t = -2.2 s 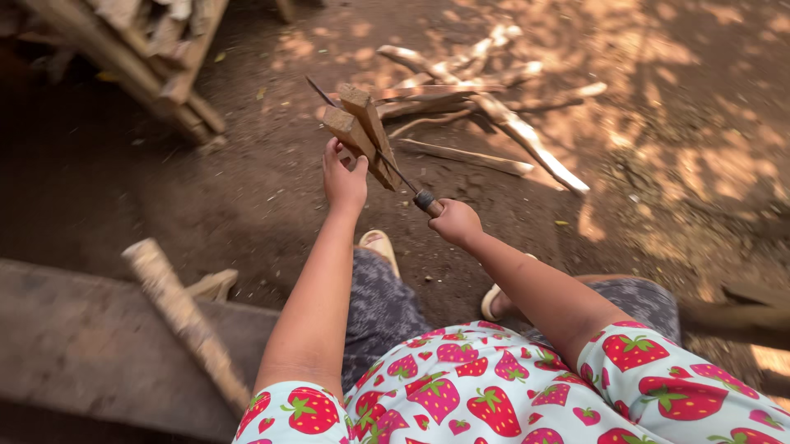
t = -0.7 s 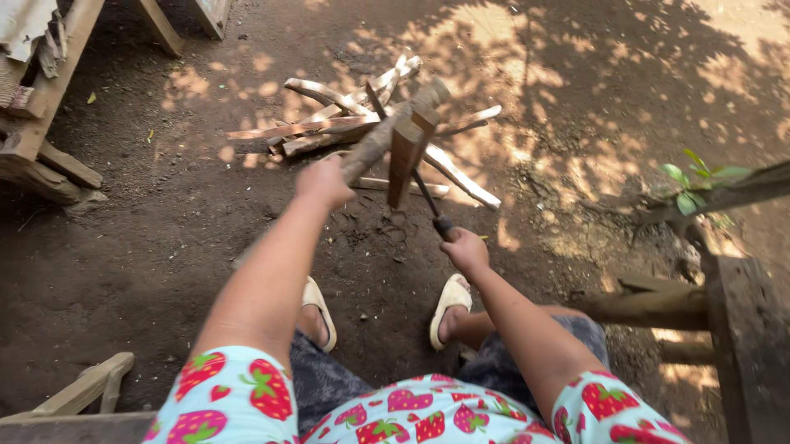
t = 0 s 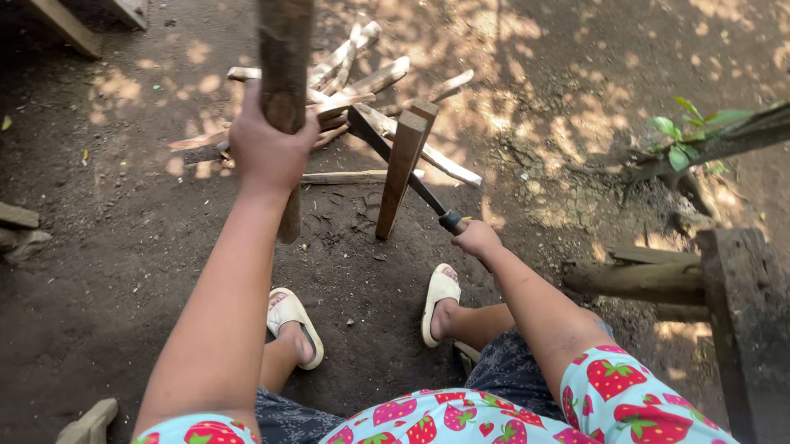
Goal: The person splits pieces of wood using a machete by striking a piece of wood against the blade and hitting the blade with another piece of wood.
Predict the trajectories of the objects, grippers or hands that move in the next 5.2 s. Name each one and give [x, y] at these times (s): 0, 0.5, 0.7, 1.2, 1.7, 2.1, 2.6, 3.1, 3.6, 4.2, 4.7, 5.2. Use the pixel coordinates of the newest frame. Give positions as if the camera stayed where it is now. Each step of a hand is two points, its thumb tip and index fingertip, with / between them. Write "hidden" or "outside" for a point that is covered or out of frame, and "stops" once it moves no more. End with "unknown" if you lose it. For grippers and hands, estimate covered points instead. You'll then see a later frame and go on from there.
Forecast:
machete with wooden handle: [417, 185] [417, 200] [416, 194] [418, 203] [420, 194] [423, 197] [425, 196] [424, 195] [437, 200] [436, 203] [438, 195] [440, 196]
thick round wooden stick: [284, 105] [341, 196] [318, 106] [352, 214] [314, 95] [348, 203] [361, 187] [335, 106] [353, 208] [367, 242] [239, 84] [338, 205]
squared brown wooden plank: [402, 170] [393, 186] [397, 181] [399, 190] [400, 182] [401, 186] [402, 180] [407, 181] [404, 179] [403, 185] [406, 176] [405, 178]
left hand: [323, 127]/[300, 101] [354, 219]/[333, 207] [330, 143]/[301, 112] [362, 242]/[337, 229] [336, 123]/[316, 110] [359, 224]/[336, 209] [367, 210]/[335, 191] [357, 140]/[322, 108] [367, 220]/[356, 217] [377, 258]/[361, 254] [266, 73]/[248, 66] [349, 223]/[335, 217]
right hand: [454, 243]/[456, 233] [465, 247]/[465, 239] [465, 245]/[466, 236] [472, 250]/[473, 238] [473, 241]/[475, 234] [477, 239]/[478, 231] [479, 236]/[477, 227] [482, 232]/[482, 227] [483, 229]/[484, 228] [482, 222]/[486, 219] [480, 221]/[484, 217] [478, 213]/[482, 209]

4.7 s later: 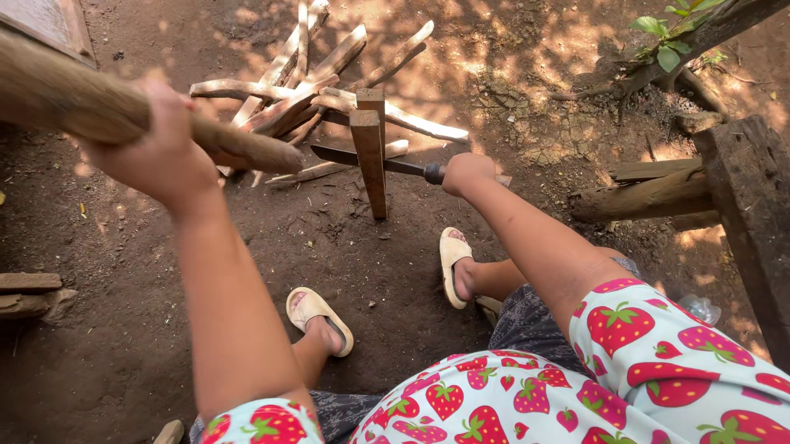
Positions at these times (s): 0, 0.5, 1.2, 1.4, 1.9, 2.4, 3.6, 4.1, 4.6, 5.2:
machete with wooden handle: [407, 168] [409, 168] [418, 163] [419, 155] [430, 175] [425, 184] [401, 192] [392, 185] [401, 187] [420, 184]
thick round wooden stick: [130, 113] [306, 201] [334, 145] [336, 149] [401, 213] [396, 229] [378, 223] [387, 226] [393, 224] [429, 117]
squared brown wooden plank: [370, 155] [369, 158] [378, 150] [387, 141] [397, 158] [381, 164] [342, 156] [353, 156] [363, 154] [383, 146]
left hand: [167, 92]/[146, 90] [324, 216]/[311, 213] [372, 187]/[355, 168] [381, 192]/[364, 179] [405, 247]/[386, 230] [406, 256]/[389, 243] [389, 251]/[369, 237] [400, 293]/[386, 277] [396, 281]/[370, 262] [391, 231]/[373, 198]
right hand: [454, 183]/[458, 179] [451, 177]/[455, 172] [476, 192]/[498, 183] [487, 183]/[497, 176] [501, 205]/[501, 195] [483, 208]/[485, 201] [453, 222]/[456, 216] [450, 229]/[453, 222] [443, 219]/[444, 211] [467, 219]/[463, 209]

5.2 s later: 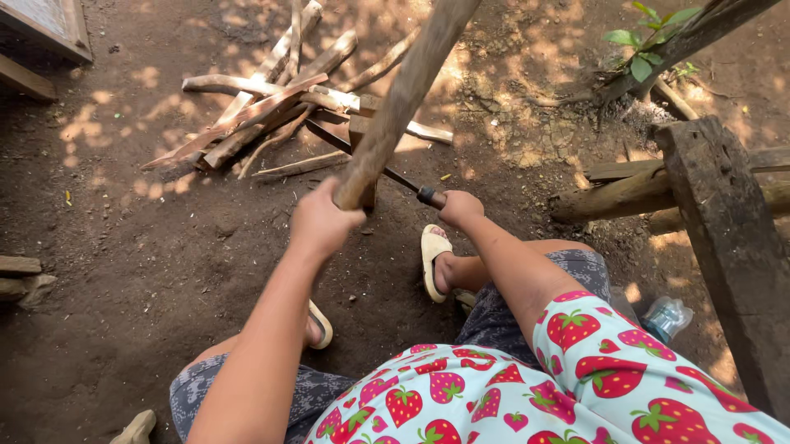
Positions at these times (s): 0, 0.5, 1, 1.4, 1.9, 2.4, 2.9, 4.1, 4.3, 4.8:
thick round wooden stick: [395, 111] [255, 89] [341, 209] [347, 199] [306, 121] [274, 108] [339, 185] [313, 166] [238, 93] [336, 214]
squared brown wooden plank: [363, 142] [380, 150] [388, 165] [385, 161] [381, 156] [385, 155] [372, 157] [367, 152] [367, 147] [378, 163]
left hand: [358, 219]/[343, 188] [280, 163]/[240, 133] [341, 258]/[334, 245] [357, 252]/[349, 240] [325, 209]/[303, 192] [307, 144]/[281, 135] [346, 240]/[326, 228] [326, 222]/[309, 204] [277, 135]/[246, 109] [357, 260]/[353, 254]
right hand: [444, 214]/[441, 205] [455, 209]/[450, 202] [459, 221]/[455, 213] [459, 216]/[455, 211] [458, 208]/[454, 204] [461, 202]/[459, 196] [459, 197]/[461, 193] [452, 184]/[455, 183] [453, 184]/[457, 183] [457, 185]/[461, 182]

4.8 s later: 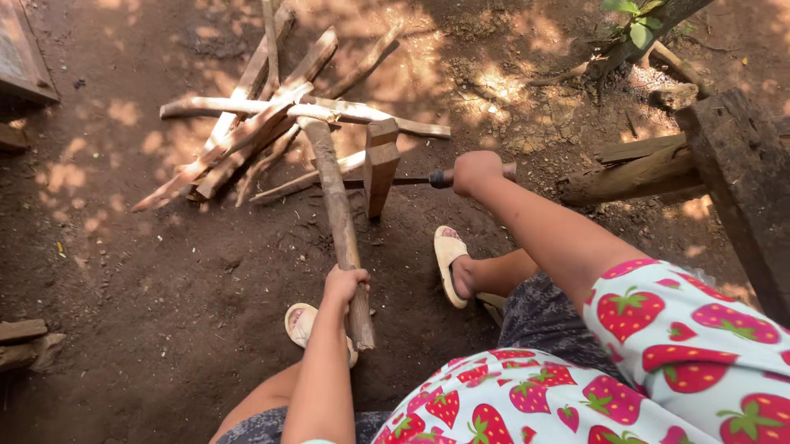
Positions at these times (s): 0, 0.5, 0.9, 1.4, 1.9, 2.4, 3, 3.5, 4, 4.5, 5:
machete with wooden handle: [413, 180] [414, 170] [423, 176] [417, 172] [422, 182] [422, 176] [409, 184] [389, 184] [391, 203] [393, 199] [412, 213]
thick round wooden stick: [342, 228] [199, 129] [352, 220] [214, 134] [340, 246] [321, 198] [319, 182] [372, 148] [301, 161] [312, 143] [380, 199]
squared brown wooden plank: [379, 170] [377, 157] [397, 163] [385, 160] [414, 179] [399, 170] [387, 180] [377, 194] [340, 175] [353, 182] [359, 164]
left hand: [369, 274]/[364, 267] [259, 156]/[221, 133] [371, 276]/[353, 267] [265, 156]/[226, 129] [368, 273]/[361, 276] [359, 260]/[331, 247] [361, 245]/[349, 234] [378, 232]/[350, 211] [328, 224]/[297, 203] [347, 245]/[316, 223] [354, 286]/[341, 267]
right hand: [465, 185]/[468, 181] [461, 174]/[465, 172] [470, 177]/[474, 173] [459, 172]/[463, 168] [462, 183]/[465, 180] [447, 177]/[449, 173] [422, 191]/[427, 184] [398, 191]/[414, 190] [423, 222]/[428, 217] [433, 226]/[434, 219] [452, 245]/[444, 234]

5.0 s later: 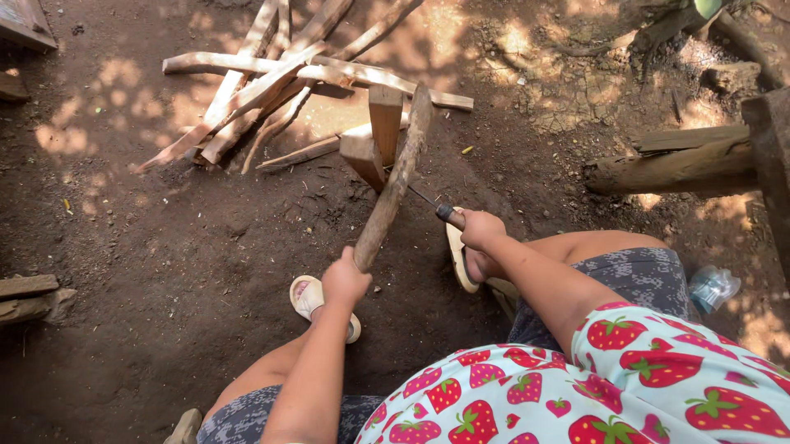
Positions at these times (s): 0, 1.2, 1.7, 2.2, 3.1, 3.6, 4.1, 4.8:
machete with wooden handle: [427, 200] [397, 196] [361, 225] [266, 340] [328, 273] [330, 275] [404, 208] [417, 200]
thick round wooden stick: [395, 187] [281, 189] [167, 315] [195, 431] outside outside stops
squared brown wooden plank: [373, 146] [346, 99] [273, 128] [114, 372] [211, 215] [217, 218] [349, 162] [370, 171]
left hand: [365, 275]/[352, 255] [335, 304]/[301, 284] [242, 407]/[220, 395] outside outside [228, 395]/[136, 425] [332, 150]/[304, 141] [380, 145]/[357, 123]
right hand: [468, 235]/[459, 223] [429, 249]/[432, 238] [415, 271]/[414, 257] [356, 350]/[344, 324] [394, 308]/[395, 289] [395, 309]/[395, 292] [441, 258]/[444, 241] [451, 246]/[452, 237]

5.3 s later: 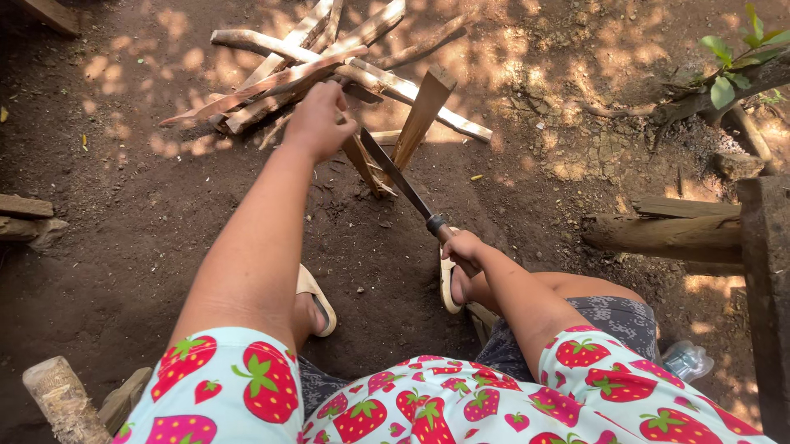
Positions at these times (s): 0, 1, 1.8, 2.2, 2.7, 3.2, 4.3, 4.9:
machete with wooden handle: [415, 200] [400, 196] [421, 171] [381, 110] [383, 95] [355, 160] [396, 209] [373, 232]
squared brown wooden plank: [354, 150] [351, 143] [359, 146] [366, 155] [369, 158] [485, 216] [498, 254] [495, 248]
pale split wood slat: [417, 123] [417, 110] [447, 112] stops
left hand: [353, 123]/[337, 108] [345, 135]/[308, 92] [361, 119]/[325, 84] [394, 108]/[352, 103] [408, 124]/[381, 113] [368, 203]/[363, 201] [406, 222]/[402, 231] [380, 254]/[379, 259]
right hand: [444, 255]/[443, 245] [415, 250]/[420, 247] [419, 228]/[429, 229] [370, 172]/[392, 156] [371, 174]/[390, 153] [455, 185]/[457, 174] [408, 226]/[410, 206] [411, 228]/[414, 217]

